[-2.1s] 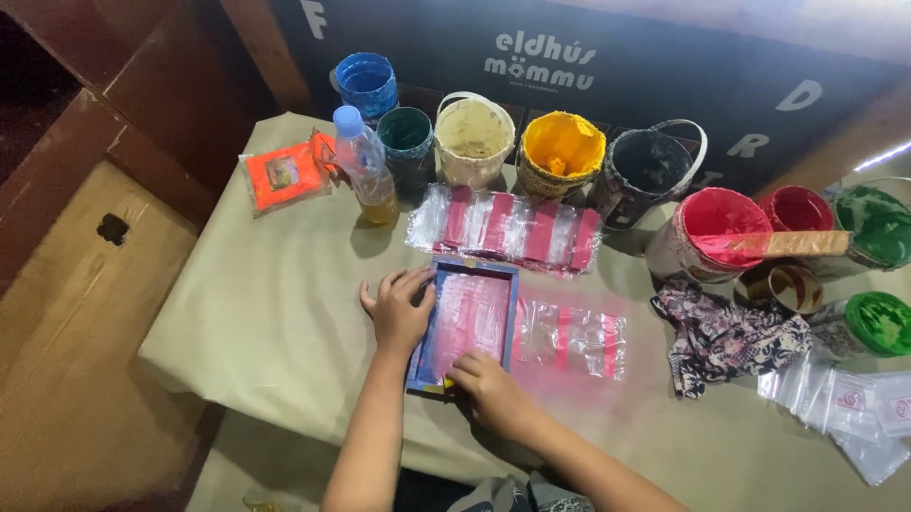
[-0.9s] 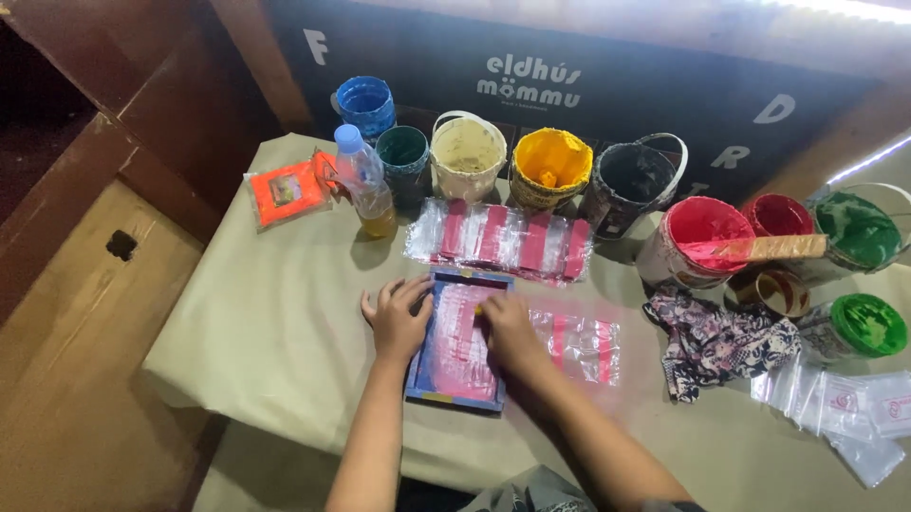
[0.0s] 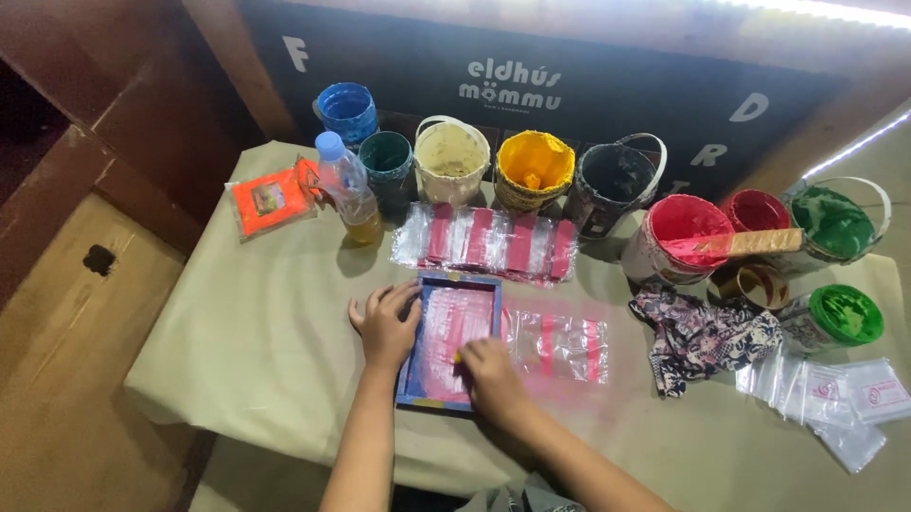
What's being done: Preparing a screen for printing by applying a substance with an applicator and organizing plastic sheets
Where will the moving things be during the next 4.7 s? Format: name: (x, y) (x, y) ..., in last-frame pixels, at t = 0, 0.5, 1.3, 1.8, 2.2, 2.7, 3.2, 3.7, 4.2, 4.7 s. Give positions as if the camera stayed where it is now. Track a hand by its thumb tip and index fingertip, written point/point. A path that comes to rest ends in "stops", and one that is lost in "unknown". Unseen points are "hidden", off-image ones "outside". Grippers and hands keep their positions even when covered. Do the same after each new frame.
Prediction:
blue wooden screen printing frame: (450, 343) (451, 342) (452, 344) (450, 345) (448, 343) (442, 353) (364, 341) (324, 336) (308, 328) (308, 328)
small yellow squeegee: (458, 357) (453, 404) (295, 387) stops
left hand: (417, 302)/(421, 290) (418, 302)/(418, 289) (418, 353)/(409, 340) (410, 349)/(410, 343) (408, 349)/(408, 341) (402, 353)/(401, 342) (321, 351)/(317, 339) (273, 345)/(279, 342) (348, 328)/(341, 307) (424, 320)/(425, 313)
right hand: (459, 365)/(457, 361) (460, 416)/(456, 396) (572, 360)/(566, 351) (576, 368)/(565, 353) (575, 366)/(564, 353) (570, 366)/(564, 355) (568, 359)/(570, 339) (377, 434)/(356, 418) (472, 371)/(467, 376) (594, 329)/(593, 323)

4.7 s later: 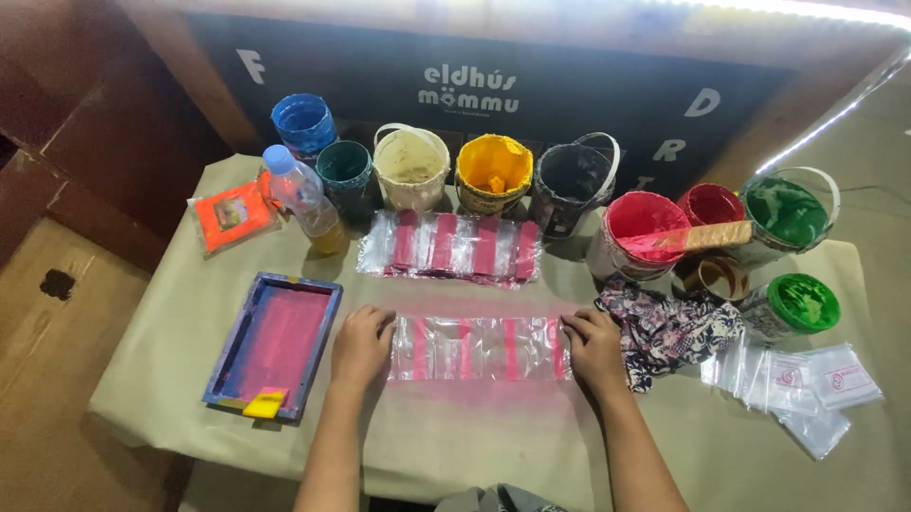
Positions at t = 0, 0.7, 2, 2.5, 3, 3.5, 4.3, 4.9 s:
clear plastic sheet with pink stripes: (480, 348) (469, 294) (449, 245) stops
black and white patterned cloth: (669, 330) (669, 330) (664, 334) (617, 375) (568, 377) (580, 394) (584, 340) (572, 388)
left hand: (392, 326)/(394, 318) (379, 272)/(377, 270) (610, 351)/(634, 335) (563, 401)/(568, 399) (491, 408)/(500, 388) (508, 438)/(527, 391) (505, 349)/(522, 318) (492, 395)/(506, 354)
right hand: (563, 326)/(562, 321) (569, 278)/(567, 277) (631, 364)/(627, 355) (584, 410)/(578, 397) (513, 416)/(503, 393) (553, 440)/(532, 390) (540, 355)/(523, 334) (520, 405)/(510, 367)

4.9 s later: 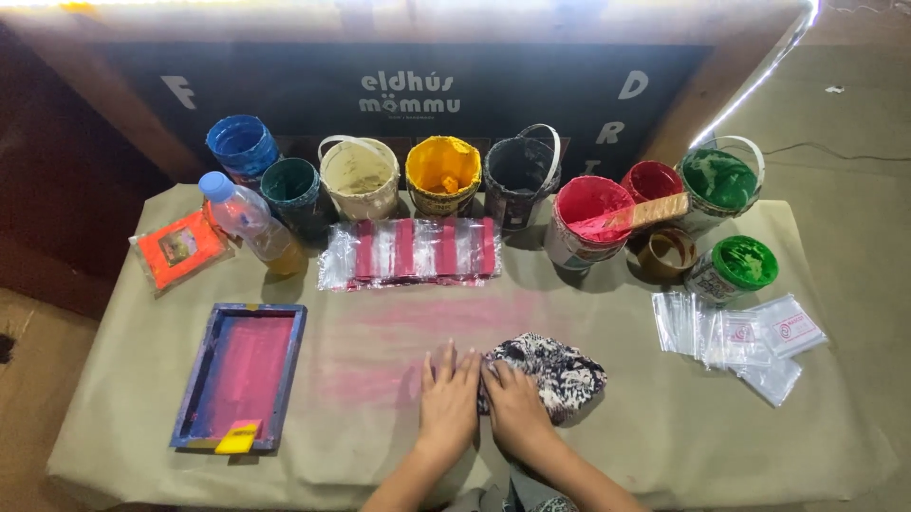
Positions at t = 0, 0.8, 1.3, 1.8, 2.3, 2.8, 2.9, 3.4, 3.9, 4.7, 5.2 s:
black and white patterned cloth: (544, 375) (543, 343) (540, 332) (505, 319) (522, 349) (522, 375) (512, 367) (527, 385) (521, 371) (596, 384) (487, 365)
left hand: (469, 394)/(478, 352) (467, 363)/(475, 330) (462, 351)/(466, 324) (426, 341)/(426, 307) (457, 402)/(453, 346) (445, 433)/(437, 387) (442, 423)/(432, 376) (452, 456)/(457, 398) (443, 435)/(444, 380) (514, 432)/(524, 381) (431, 424)/(408, 391)
right hand: (497, 399)/(484, 363) (491, 350)/(480, 328) (488, 338)/(466, 324) (446, 323)/(429, 305) (487, 381)/(453, 343) (473, 410)/(436, 368) (453, 394)/(432, 359) (495, 429)/(462, 389) (467, 399)/(443, 369) (556, 405)/(519, 376) (437, 409)/(401, 385)

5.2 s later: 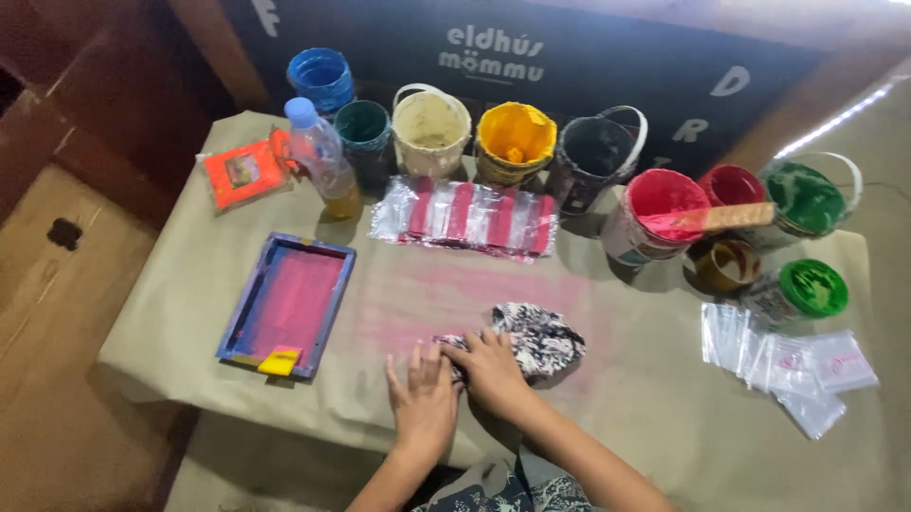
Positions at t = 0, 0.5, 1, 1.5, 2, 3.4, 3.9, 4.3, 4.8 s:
black and white patterned cloth: (527, 341) (507, 338) (510, 323) (510, 341) (498, 345) (511, 321) (573, 329) (631, 364) (586, 335)
left hand: (461, 386)/(445, 351) (444, 387)/(438, 356) (443, 367)/(428, 335) (439, 371)/(436, 368) (443, 404)/(437, 365) (440, 315)/(439, 284) (498, 312)/(513, 284) (560, 330)/(574, 302) (509, 309)/(519, 281)
right hand: (471, 373)/(439, 344) (459, 383)/(439, 348) (446, 360)/(426, 325) (462, 383)/(445, 365) (459, 388)/(437, 355) (446, 300)/(443, 278) (522, 307)/(514, 281) (581, 323)/(579, 299) (523, 294)/(524, 281)

